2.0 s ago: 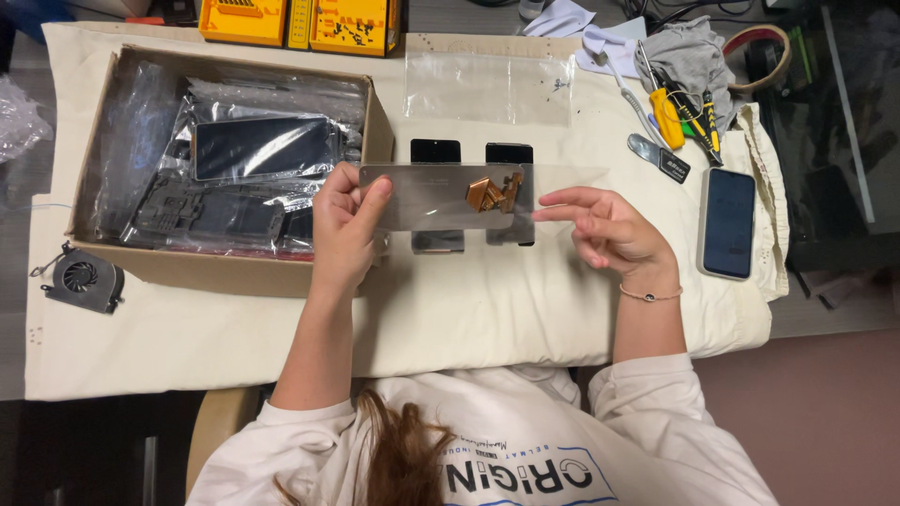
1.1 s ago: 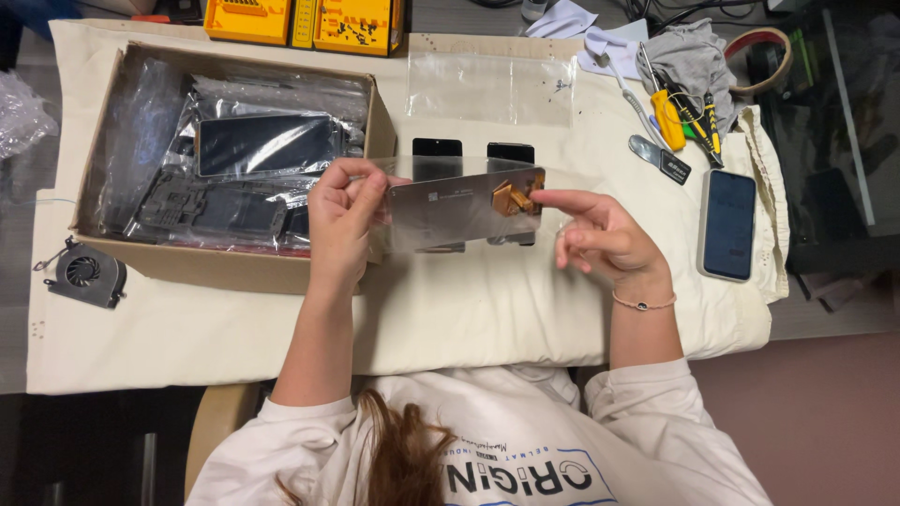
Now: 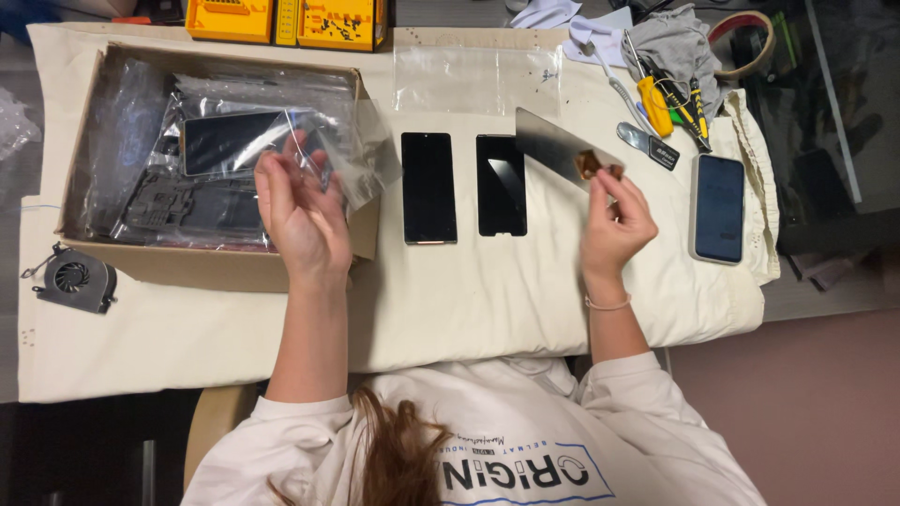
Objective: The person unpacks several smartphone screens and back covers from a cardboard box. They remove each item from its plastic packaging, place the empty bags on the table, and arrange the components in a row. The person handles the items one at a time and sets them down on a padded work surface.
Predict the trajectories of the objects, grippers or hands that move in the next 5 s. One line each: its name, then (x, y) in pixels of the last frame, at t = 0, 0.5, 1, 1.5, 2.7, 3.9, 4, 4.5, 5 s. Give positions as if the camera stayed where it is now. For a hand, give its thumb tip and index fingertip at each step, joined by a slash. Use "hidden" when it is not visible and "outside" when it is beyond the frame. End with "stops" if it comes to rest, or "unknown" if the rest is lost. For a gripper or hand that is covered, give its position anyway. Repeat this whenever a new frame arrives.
olive-tinted phone screen with silver back: (567, 152) (509, 170) (503, 179) (498, 188) stops
clear plastic bag: (332, 157) (312, 151) (307, 151) (314, 150) (501, 76) (480, 72) (480, 72) (473, 77) (473, 77)
left hand: (263, 159)/(278, 158) (271, 152)/(285, 151) (275, 149)/(292, 150) (280, 149)/(297, 150) (429, 45)/(424, 49) (416, 50)/(392, 38) (413, 44)/(392, 38) (509, 135)/(507, 129) (187, 165)/(182, 149)
right hand: (594, 179)/(602, 173) (501, 224)/(511, 220) (477, 255)/(503, 238) (480, 252)/(503, 249) (583, 69)/(580, 71) (531, 68)/(554, 49) (533, 64)/(562, 44) (538, 63)/(544, 60) (326, 162)/(318, 131)

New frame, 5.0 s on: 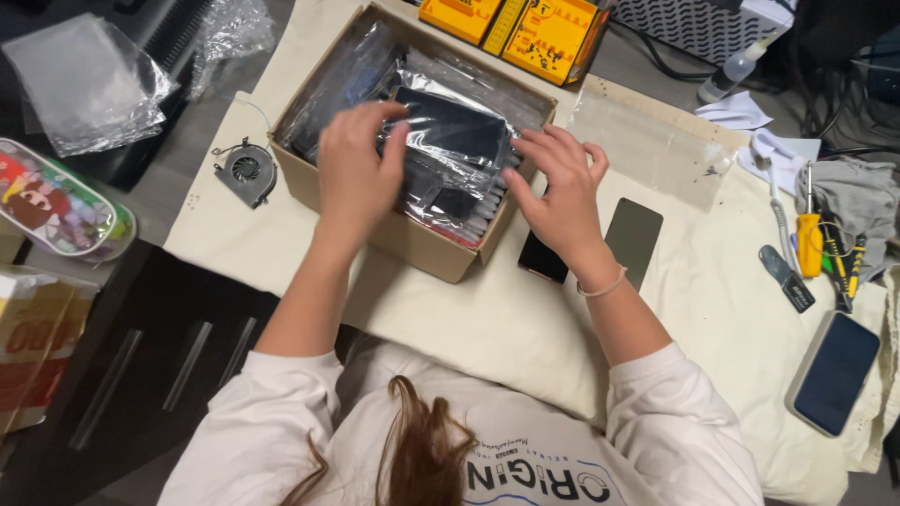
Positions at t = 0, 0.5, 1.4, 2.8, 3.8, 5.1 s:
small black phone screen with gold edge: (449, 129) (454, 129) (581, 196) (585, 244) (576, 242) (617, 258)
clear plastic bag: (451, 132) (456, 132) (587, 200) (624, 248) (622, 249) (635, 258)
left hand: (403, 128)/(405, 114) (404, 94)/(389, 107) (536, 174)/(543, 153) (537, 224)/(542, 209) (529, 221)/(534, 206) (563, 228)/(570, 215)
right hand: (504, 171)/(511, 143) (480, 167)/(472, 148) (626, 223)/(643, 212) (739, 287)/(752, 296) (773, 297)/(746, 294) (733, 316)/(682, 282)

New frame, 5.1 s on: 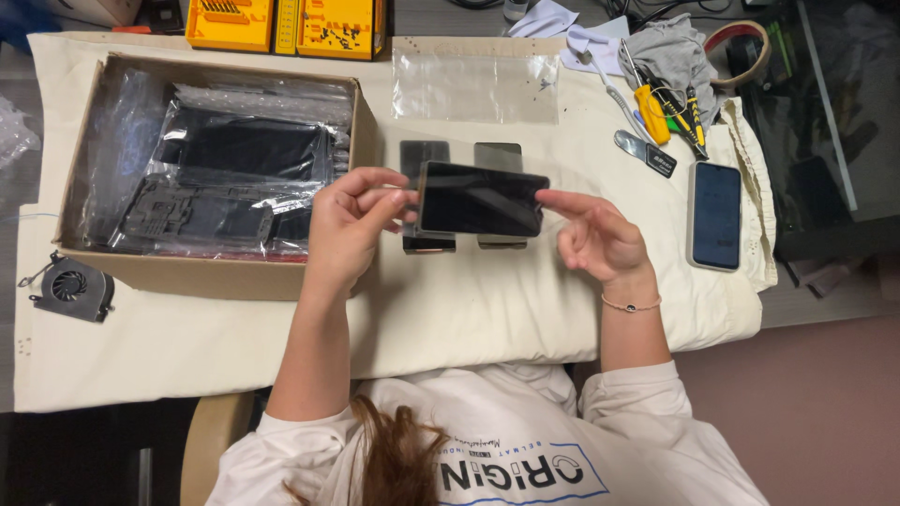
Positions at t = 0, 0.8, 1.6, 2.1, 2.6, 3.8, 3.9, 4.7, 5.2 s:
small black phone screen with gold edge: (482, 200) (516, 210) (514, 206) (514, 206) (514, 206) (513, 208) (523, 199) (451, 209) (429, 188)
clear plastic bag: (485, 194) (356, 174) (511, 160) (486, 78) (475, 83) stops
left hand: (403, 196)/(405, 181) (325, 175)/(319, 171) (457, 110)/(456, 114) (399, 42)/(413, 65) (403, 47)/(397, 62) (513, 280)/(508, 276) (510, 260)/(501, 244) (432, 216)/(439, 219) (417, 193)/(410, 178)
right hand: (596, 208)/(546, 196) (575, 212)/(562, 199) (599, 151)/(585, 152) (558, 59)/(564, 65) (539, 65)/(554, 74) (531, 241)/(526, 180) (534, 240)/(542, 177) (463, 191)/(466, 168) (448, 175)/(443, 163)

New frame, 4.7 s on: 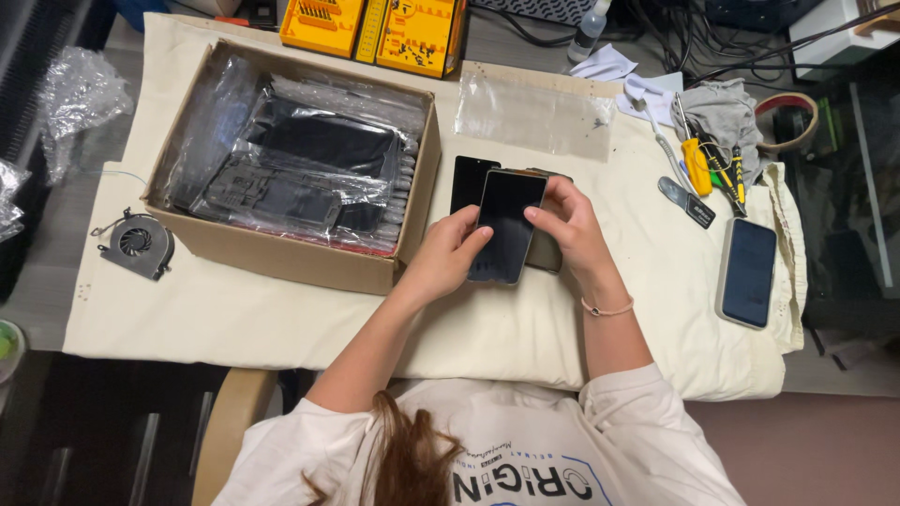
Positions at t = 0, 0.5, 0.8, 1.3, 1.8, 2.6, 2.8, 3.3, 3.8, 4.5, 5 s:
small black phone screen with gold edge: (505, 226) (484, 204) (475, 208) (475, 209) (481, 200) (478, 216) stops
large black phone screen with flex cable: (325, 142) (325, 142) (325, 142) (325, 142) (325, 142) (325, 142) (325, 142) (306, 114) (445, 142) (490, 177) (488, 183)
clear plastic bag: (329, 143) (329, 143) (329, 143) (329, 143) (329, 143) (329, 143) (329, 143) (313, 120) (453, 152) (526, 184) (521, 190)
left hand: (481, 230)/(487, 234) (471, 206)/(465, 192) (462, 205)/(453, 191) (471, 199)/(451, 193) (501, 219)/(461, 190) (430, 240)/(426, 215) (265, 133)/(239, 120) (241, 86)/(234, 86) (353, 133)/(362, 122) (424, 177)/(425, 161) (423, 183)/(424, 167)
right hand: (520, 211)/(524, 190) (501, 194)/(497, 183) (495, 200)/(495, 192) (545, 195)/(569, 195) (516, 214)/(563, 200) (448, 177)/(471, 146) (372, 164)/(387, 140) (362, 176)/(374, 141) (574, 165)/(495, 139) (624, 200)/(638, 203) (626, 216)/(627, 216)

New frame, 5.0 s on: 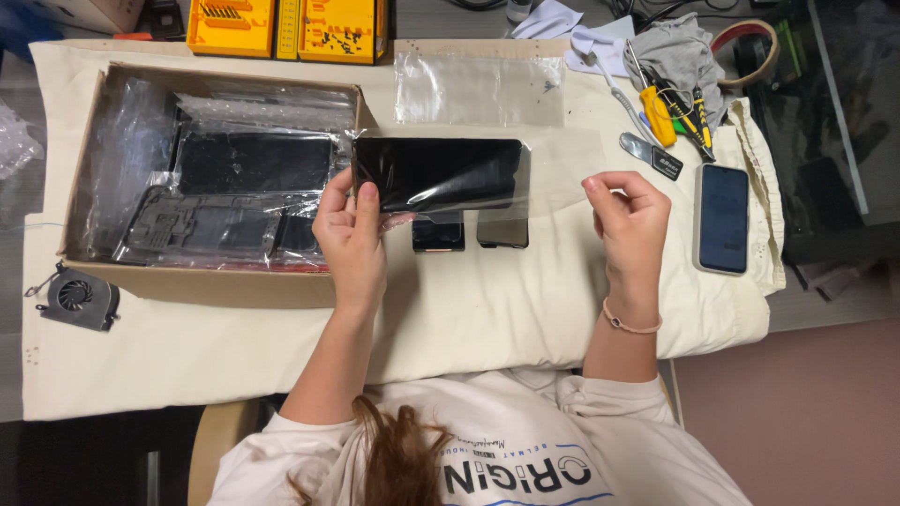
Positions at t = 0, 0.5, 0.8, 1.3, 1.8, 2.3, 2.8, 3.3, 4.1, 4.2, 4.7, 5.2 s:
large black phone screen with flex cable: (437, 173) (428, 164) (427, 165) (425, 172) (432, 180) (463, 196) (493, 204) (555, 192) (622, 179) (627, 184) (530, 185) (510, 192)
clear plastic bag: (475, 173) (469, 165) (467, 164) (465, 170) (468, 183) (476, 198) (484, 206) (402, 205) (352, 198) (321, 198) (293, 207) (311, 210)
left hand: (365, 185)/(365, 167) (350, 181)/(350, 163) (352, 181)/(352, 163) (350, 191)/(349, 172) (354, 193)/(353, 174) (382, 196)/(385, 179) (397, 206)/(394, 196) (363, 198)/(360, 193) (311, 198)/(308, 193) (276, 200)/(274, 193) (266, 210)/(263, 204) (291, 212)/(288, 205)
right hand: (590, 184)/(590, 182) (592, 173)/(605, 167) (582, 177)/(590, 174) (587, 176)/(596, 169) (595, 195)/(549, 180) (575, 240)/(534, 209) (609, 228)/(568, 195) (616, 196)/(619, 165) (682, 165)/(690, 158) (689, 163)/(700, 160) (549, 140)/(562, 131) (519, 151)/(532, 135)

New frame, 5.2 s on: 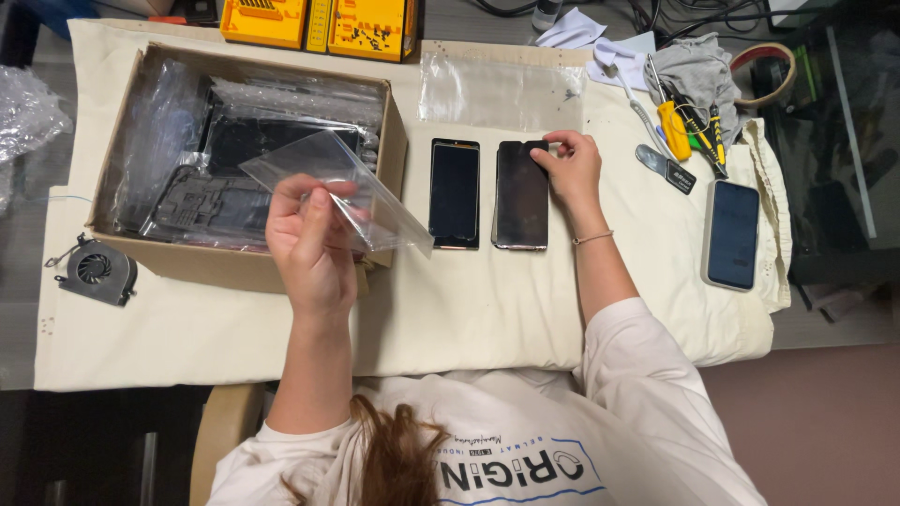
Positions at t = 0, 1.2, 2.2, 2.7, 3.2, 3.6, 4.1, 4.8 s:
clear plastic bag: (335, 193) (513, 290) (515, 84) (503, 84) stops
left hand: (315, 193)/(312, 186) (464, 192)/(493, 203) (430, 46)/(430, 64) (420, 49)/(415, 61) (423, 63)/(404, 49) (487, 99)/(468, 62) (522, 123)/(515, 78) (228, 134)/(219, 136)
right hand: (533, 154)/(547, 139) (537, 295)/(537, 300) (602, 71)/(598, 83) (573, 77)/(601, 58) (575, 84)/(574, 76) (505, 92)/(509, 66) (498, 114)/(501, 78) (338, 169)/(333, 141)

